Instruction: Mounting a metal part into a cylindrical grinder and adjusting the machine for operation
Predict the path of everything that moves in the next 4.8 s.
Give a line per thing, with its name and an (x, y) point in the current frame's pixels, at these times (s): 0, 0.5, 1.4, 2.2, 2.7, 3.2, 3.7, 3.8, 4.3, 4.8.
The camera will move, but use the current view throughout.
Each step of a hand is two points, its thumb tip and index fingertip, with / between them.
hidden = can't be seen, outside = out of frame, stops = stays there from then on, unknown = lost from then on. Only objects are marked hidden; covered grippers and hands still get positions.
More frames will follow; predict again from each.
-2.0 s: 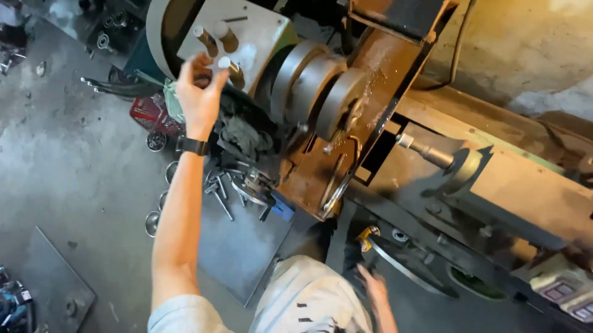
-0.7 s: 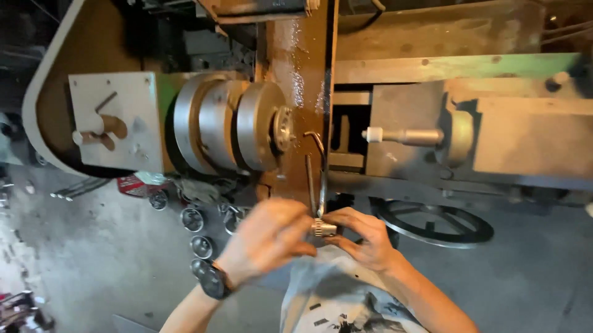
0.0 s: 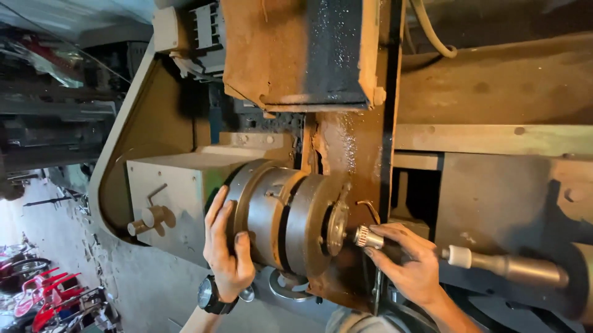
small cylindrical metal part with gear end: (369, 239) (348, 229) (345, 226) (341, 226) (341, 228) (343, 224) (342, 223) (343, 223) (343, 230) (345, 223)
round grinder chuck: (283, 220) (284, 218) (280, 215) (277, 213) (276, 214) (277, 209) (277, 210) (277, 208) (280, 214) (283, 214)
right hand: (368, 249)/(372, 230) (347, 240)/(353, 222) (345, 226)/(347, 209) (344, 173)/(308, 171) (339, 174)/(307, 172) (338, 176)/(308, 171) (333, 177)/(307, 171) (335, 175)/(309, 169) (353, 175)/(320, 171) (386, 196)/(374, 160)

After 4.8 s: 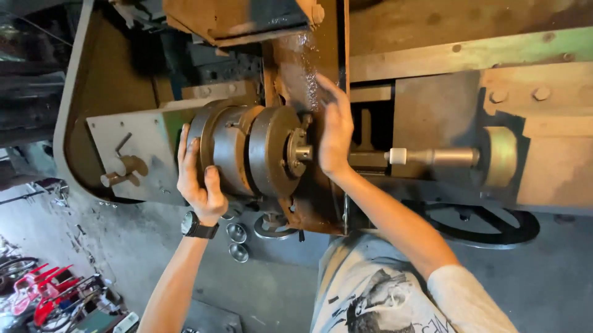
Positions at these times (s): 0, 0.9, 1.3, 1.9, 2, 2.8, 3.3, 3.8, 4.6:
round grinder chuck: (246, 151) (236, 175) (225, 182) (205, 211) (198, 221) (235, 159) stops
bent metal wrench bar: (346, 203) (346, 203) (340, 189) (315, 225) (302, 264) (280, 217) (284, 219) (278, 219) (277, 214)
left hand: (208, 168)/(195, 140) (201, 182)/(188, 163) (199, 175)/(181, 160) (204, 220)/(181, 217) (207, 230)/(186, 229) (301, 160)/(308, 150) (303, 151)/(302, 152) (309, 146)/(307, 144) (331, 153)/(318, 135)
right hand: (329, 115)/(319, 87) (345, 240)/(352, 227) (339, 225)/(350, 228) (323, 250)/(326, 259) (314, 281)/(317, 285) (278, 239)/(271, 226) (282, 238)/(273, 231) (277, 236)/(269, 232) (276, 234)/(268, 229)

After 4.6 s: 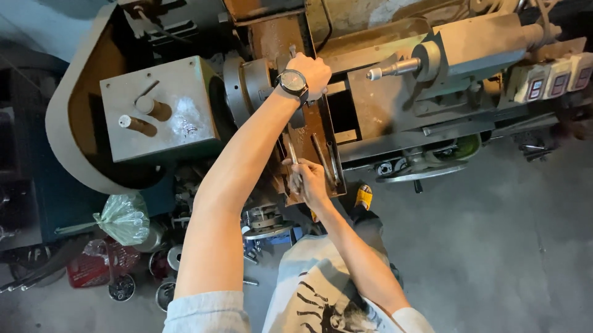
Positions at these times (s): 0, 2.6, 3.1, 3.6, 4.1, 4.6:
bent metal wrench bar: (292, 153) (332, 145) stops
curved green guard hood: (264, 9) hidden (266, 10) (284, 86) (302, 92) (302, 92)
grinding spindle carriage with motor: (480, 46) (480, 46) (454, 39) (423, 53) (429, 49) (429, 49)

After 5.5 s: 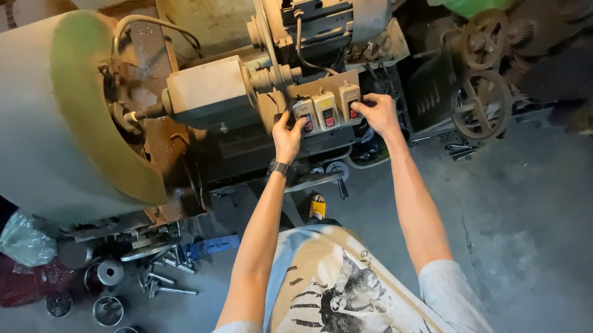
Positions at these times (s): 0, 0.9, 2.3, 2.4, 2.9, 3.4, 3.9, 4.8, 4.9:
grinding spindle carriage with motor: (208, 89) (220, 86) (218, 90) (218, 90) (226, 84) (216, 87) (205, 93) (197, 97) (192, 96)
left hand: (311, 119)/(299, 107) (264, 231)/(259, 223) (267, 226)/(265, 220) (270, 220)/(268, 213) (273, 212)/(273, 206) (266, 226)/(266, 219) (277, 218)/(277, 212) (258, 228)/(258, 221) (262, 221)/(262, 215)
right hand: (352, 105)/(359, 102) (347, 191)/(350, 196) (280, 219)/(283, 218) (300, 215)/(301, 214) (342, 196)/(345, 199) (277, 215)/(280, 213) (319, 211)/(321, 210) (280, 214)/(281, 215) (274, 214)/(276, 219)

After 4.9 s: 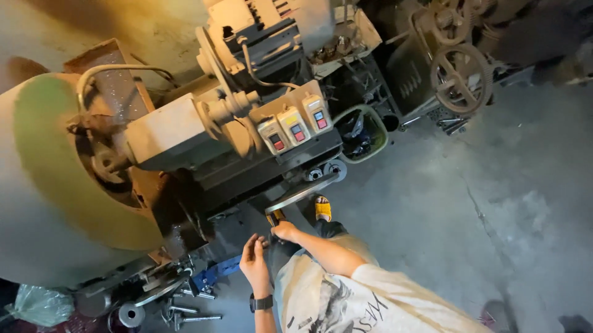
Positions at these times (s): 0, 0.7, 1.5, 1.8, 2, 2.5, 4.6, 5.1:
small cylindrical metal part with gear end: outside outside outside outside outside outside outside (168, 226)
grinding spindle carriage with motor: (167, 131) (165, 130) (233, 108) stops
left hand: (256, 243)/(256, 237) (278, 209)/(278, 201) (285, 163)/(282, 144) (288, 163)/(283, 141) (291, 164)/(283, 142) (134, 261)/(80, 282) outside (163, 235)/(150, 218)
right hand: (272, 230)/(275, 235) (335, 199)/(338, 199) (317, 157)/(306, 135) (315, 158)/(301, 136) (316, 155)/(302, 135) (342, 198)/(348, 191) unknown

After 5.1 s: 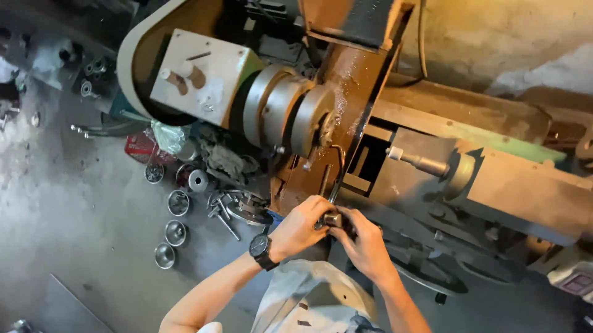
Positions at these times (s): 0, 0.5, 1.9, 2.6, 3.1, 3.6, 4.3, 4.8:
small cylindrical metal part with gear end: (332, 219) (344, 175) (336, 124) (340, 116) (338, 111) (334, 118) (338, 116) (325, 129)
left hand: (327, 228)/(335, 209) (325, 174)/(331, 149) (273, 88)/(272, 74) (270, 91)/(266, 73) (269, 93)/(269, 79) (269, 92)/(272, 77) (273, 89)/(274, 76) (259, 100)/(265, 85)
right hand: (334, 231)/(343, 205) (339, 185)/(346, 170) (332, 129)/(337, 120) (361, 78)/(331, 83) (352, 77)/(326, 84) (347, 82)/(325, 89) (346, 78)/(332, 92) (342, 197)/(342, 199)

